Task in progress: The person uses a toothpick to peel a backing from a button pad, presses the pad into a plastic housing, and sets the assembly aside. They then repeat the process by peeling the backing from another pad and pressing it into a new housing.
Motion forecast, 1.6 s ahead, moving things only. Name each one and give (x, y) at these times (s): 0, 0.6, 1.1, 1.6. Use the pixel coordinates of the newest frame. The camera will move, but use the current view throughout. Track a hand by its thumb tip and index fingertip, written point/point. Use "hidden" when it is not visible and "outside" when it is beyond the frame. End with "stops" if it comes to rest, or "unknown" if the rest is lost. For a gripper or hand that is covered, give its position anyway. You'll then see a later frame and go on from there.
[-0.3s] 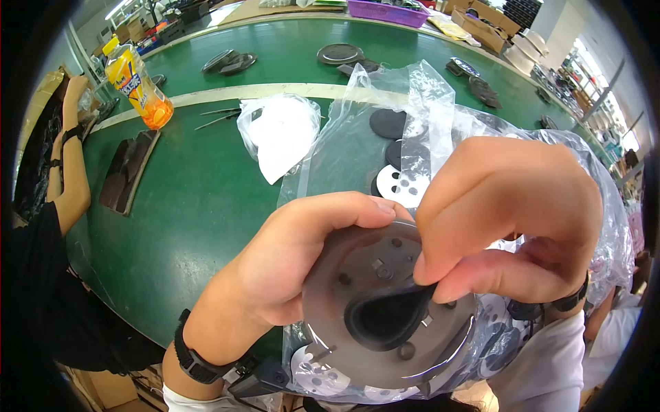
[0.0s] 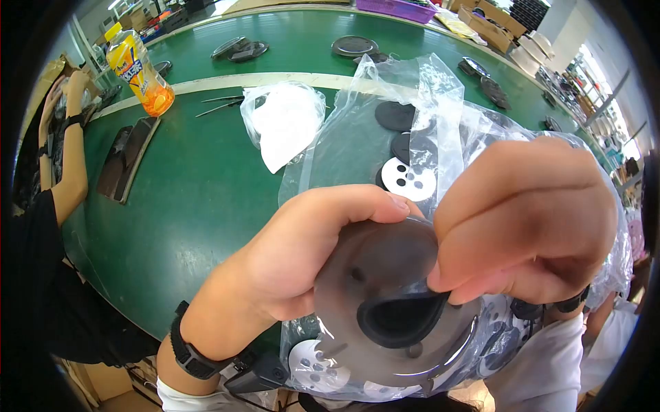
round smoky translucent plastic housing: (396, 301) (395, 303) (401, 309) (442, 155)
round black rubber button pad: (400, 319) (405, 313) (411, 312) (429, 165)
left hand: (383, 199)/(427, 221) (394, 198)/(428, 222) (402, 199)/(441, 221) (361, 84)/(380, 69)
right hand: (454, 292)/(450, 272) (448, 329)/(423, 256) (435, 355)/(407, 240) (516, 108)/(520, 93)

